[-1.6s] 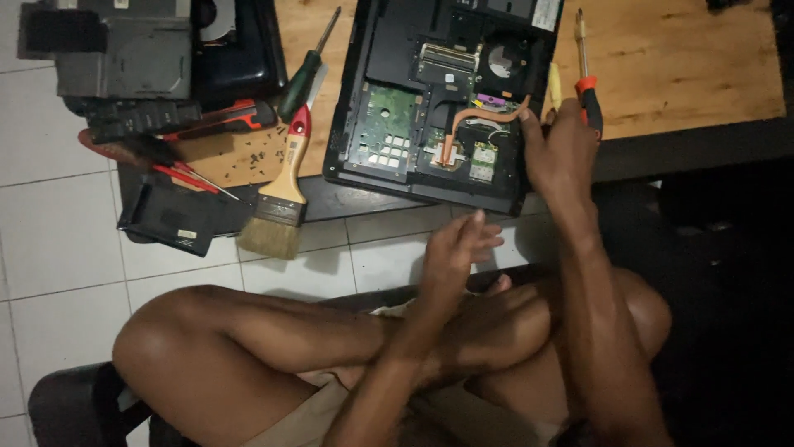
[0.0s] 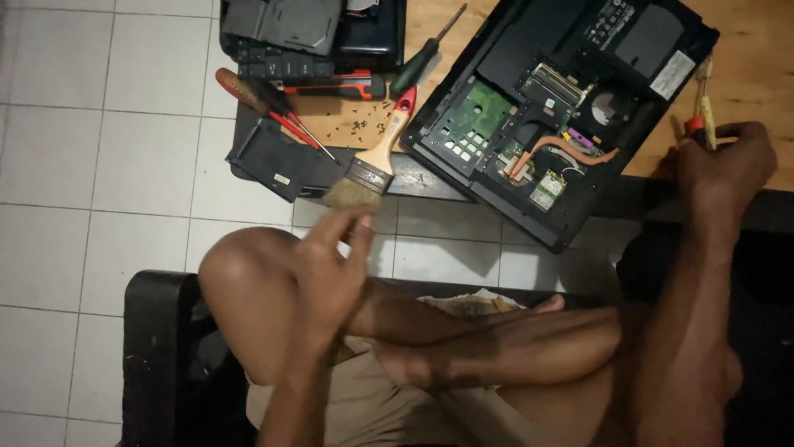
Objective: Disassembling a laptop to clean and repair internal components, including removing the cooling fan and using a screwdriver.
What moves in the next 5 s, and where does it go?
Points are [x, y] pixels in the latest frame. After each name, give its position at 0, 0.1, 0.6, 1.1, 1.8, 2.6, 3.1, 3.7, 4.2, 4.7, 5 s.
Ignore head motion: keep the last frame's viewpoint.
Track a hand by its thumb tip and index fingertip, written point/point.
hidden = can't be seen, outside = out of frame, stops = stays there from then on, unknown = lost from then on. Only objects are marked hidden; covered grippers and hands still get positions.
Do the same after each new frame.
small yellow screwdriver: [710, 130] [711, 133] [724, 125] [735, 116] [719, 119] [559, 147] [393, 166] [337, 132] [345, 134] [309, 132] [299, 124]
orange and black screwdriver: [696, 123] [696, 123] [696, 123] [696, 123] [696, 123] [696, 123] [696, 123] [696, 123] [696, 123] [716, 125] [728, 135]
laptop cooling fan: hidden hidden hidden hidden hidden [413, 208] [360, 239] [324, 186] [338, 177] [301, 175] [298, 169]
gray metal drive panel: [285, 22] [285, 22] [285, 22] [285, 22] outside [321, 30] stops
left hand: [364, 221]/[378, 217] [332, 204]/[345, 194] unknown
right hand: [686, 139]/[719, 133] [687, 137]/[718, 138] [717, 136]/[730, 135] [732, 127]/[736, 123] [719, 130]/[718, 132] [569, 169]/[562, 161] [391, 188]/[397, 183] [633, 134]/[637, 139] [680, 134]/[710, 113] [708, 139]/[725, 130] [724, 150]/[728, 135]

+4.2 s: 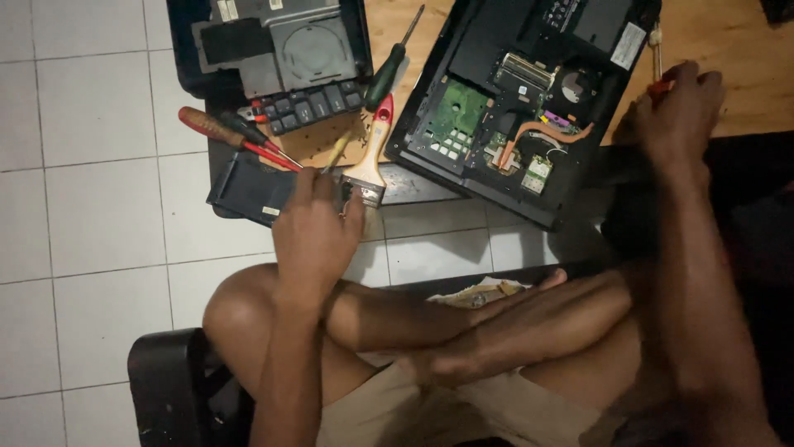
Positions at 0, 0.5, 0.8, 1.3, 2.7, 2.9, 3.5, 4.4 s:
black opened laptop: [524, 89] [524, 89] [524, 89] [524, 89] [524, 89] [524, 89] [524, 95] [559, 119]
small yellow screwdriver: [336, 154] [301, 159] [287, 152] [295, 150] [296, 163] stops
orange and black screwdriver: [659, 86] [677, 85] [691, 93] [704, 87] [627, 76] [655, 14] outside outside
laptop cooling fan: [339, 199] [303, 205] [295, 198] [305, 194] [460, 256] [492, 254] [494, 221] [475, 266]
left hand: [358, 192]/[334, 184] [313, 191]/[303, 169] [307, 183]/[292, 167] [320, 181]/[299, 170] [471, 247]/[477, 247] [498, 252]/[509, 222] [517, 202]/[512, 206] [491, 233]/[459, 230]
right hand: [647, 98]/[670, 74] [672, 98]/[686, 88] [691, 107]/[692, 93] [701, 103]/[705, 89] [599, 102]/[612, 92] [622, 49]/[639, 25] outside [691, 29]/outside

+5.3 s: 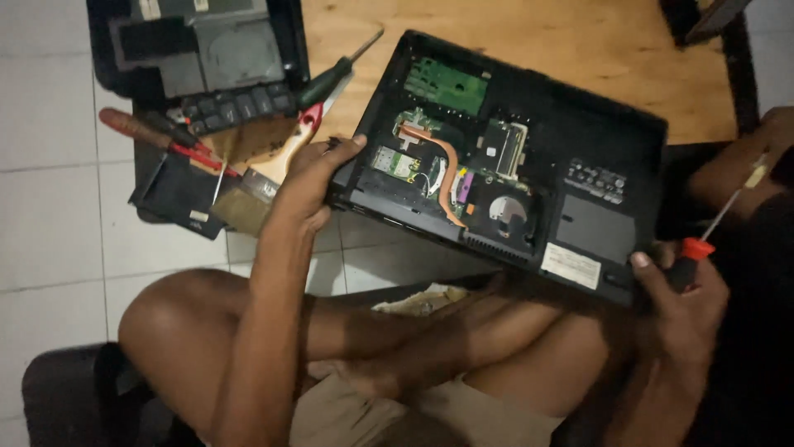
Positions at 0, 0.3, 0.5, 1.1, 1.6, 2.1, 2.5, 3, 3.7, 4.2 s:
black opened laptop: [502, 168] [494, 157] [486, 148] [496, 126] [493, 116] [489, 112] stops
orange and black screwdriver: [697, 248] [671, 247] [648, 243] [607, 233] [584, 232] [567, 227] [602, 222] [485, 155] [474, 181] [476, 186]
laptop cooling fan: [358, 194] [340, 167] [347, 151] [367, 149] [380, 134] [380, 129] [389, 192] [443, 177] [426, 216] [423, 218]
left hand: [365, 139]/[361, 149] [349, 97]/[354, 106] [339, 89]/[349, 82] [379, 137]/[371, 106] [392, 135]/[388, 86] [391, 126]/[368, 71] [364, 149]/[409, 159] [424, 145]/[432, 137] [429, 205]/[425, 200] [433, 228]/[414, 189]
right hand: [636, 259]/[663, 268] [619, 251]/[641, 262] [602, 244]/[618, 251] [566, 225]/[577, 237] [552, 227]/[559, 224] [536, 220]/[544, 239] [582, 215]/[589, 221] [452, 194]/[472, 176] [442, 220]/[465, 208] [445, 223]/[465, 212]

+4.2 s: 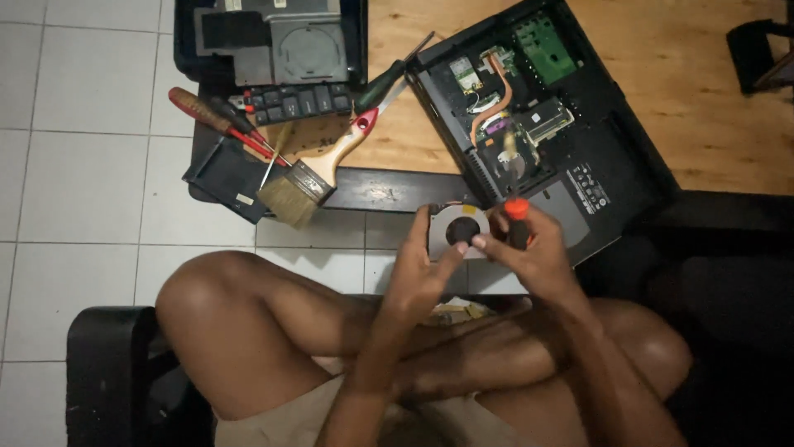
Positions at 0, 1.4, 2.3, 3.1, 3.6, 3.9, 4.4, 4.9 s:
orange and black screwdriver: [516, 207] [581, 187] [601, 148] [578, 140] [560, 135] [589, 123] [588, 130] [587, 131]
laptop cooling fan: [459, 232] [517, 212] [517, 163] [523, 164] [521, 163] [527, 159] [534, 162] [536, 164]
left hand: [469, 243]/[454, 202] [511, 189]/[516, 177] [521, 190]/[533, 119] [530, 163]/[535, 144] [530, 166]/[529, 140] [530, 158]/[535, 145] [531, 159]/[544, 143] [534, 159]/[547, 148]
right hand: [479, 240]/[502, 232] [533, 219]/[560, 214] [558, 171]/[573, 154] [543, 161]/[555, 144] [546, 156]/[556, 156] [568, 147]/[574, 139] [572, 152]/[580, 145] [577, 150]/[585, 148]

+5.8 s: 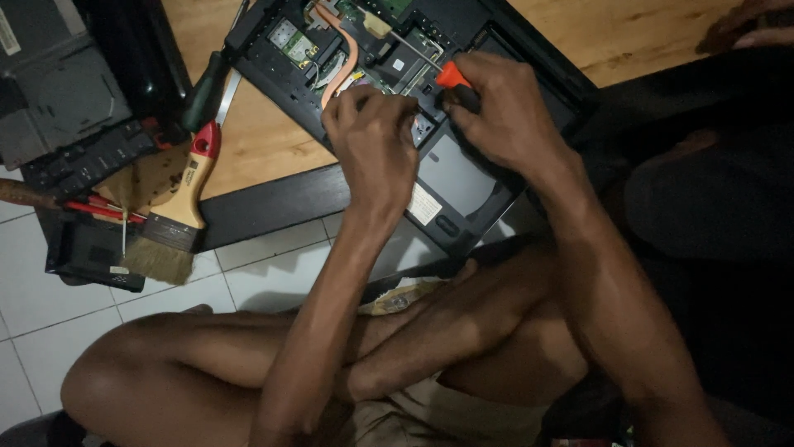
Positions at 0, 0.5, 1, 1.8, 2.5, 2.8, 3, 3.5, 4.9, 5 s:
laptop cooling fan: [416, 125] [417, 128] [417, 128] hidden hidden hidden hidden [380, 130] [387, 131] [388, 132]
left hand: [400, 123]/[415, 106] [403, 121]/[416, 110] [404, 126]/[417, 112] [400, 128]/[411, 120] [398, 123]/[410, 113] [400, 122]/[413, 117] [406, 124]/[409, 121] [392, 166]/[367, 100] [367, 155]/[377, 118] [383, 151]/[380, 116]

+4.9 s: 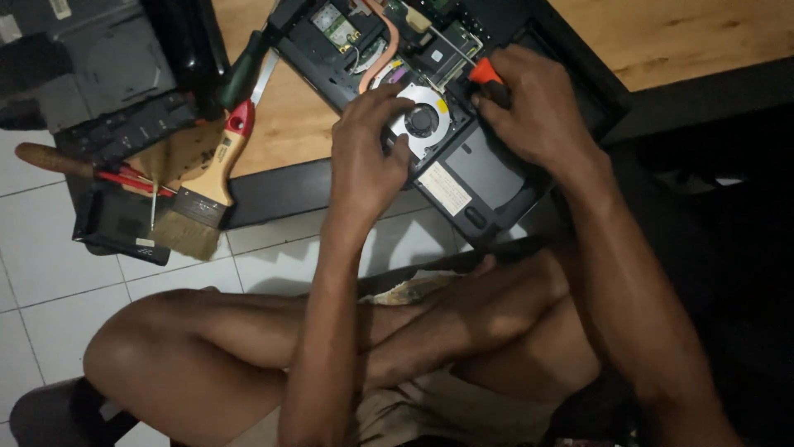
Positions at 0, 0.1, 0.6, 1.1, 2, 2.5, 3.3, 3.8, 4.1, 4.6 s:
orange and black screwdriver: [483, 71] [484, 70] [490, 68] [493, 67] [493, 70] [491, 81] [388, 196] [384, 195] [388, 196] [564, 34]
left hand: [401, 143]/[414, 105] [417, 139]/[418, 104] [277, 171]/[280, 156] [206, 168]/[206, 165] [205, 154]/[209, 158] [199, 168]/[210, 160] [283, 178]/[291, 167] [291, 181]/[293, 173] [289, 177]/[294, 167] [362, 182]/[351, 146]
right hand: [480, 99]/[489, 91] [479, 100]/[492, 92] [475, 96]/[497, 90] [479, 97]/[489, 82] [483, 97]/[498, 90] [480, 108]/[492, 98] [391, 215]/[385, 187] [382, 210]/[381, 181] [385, 214]/[382, 187] [609, 45]/outside

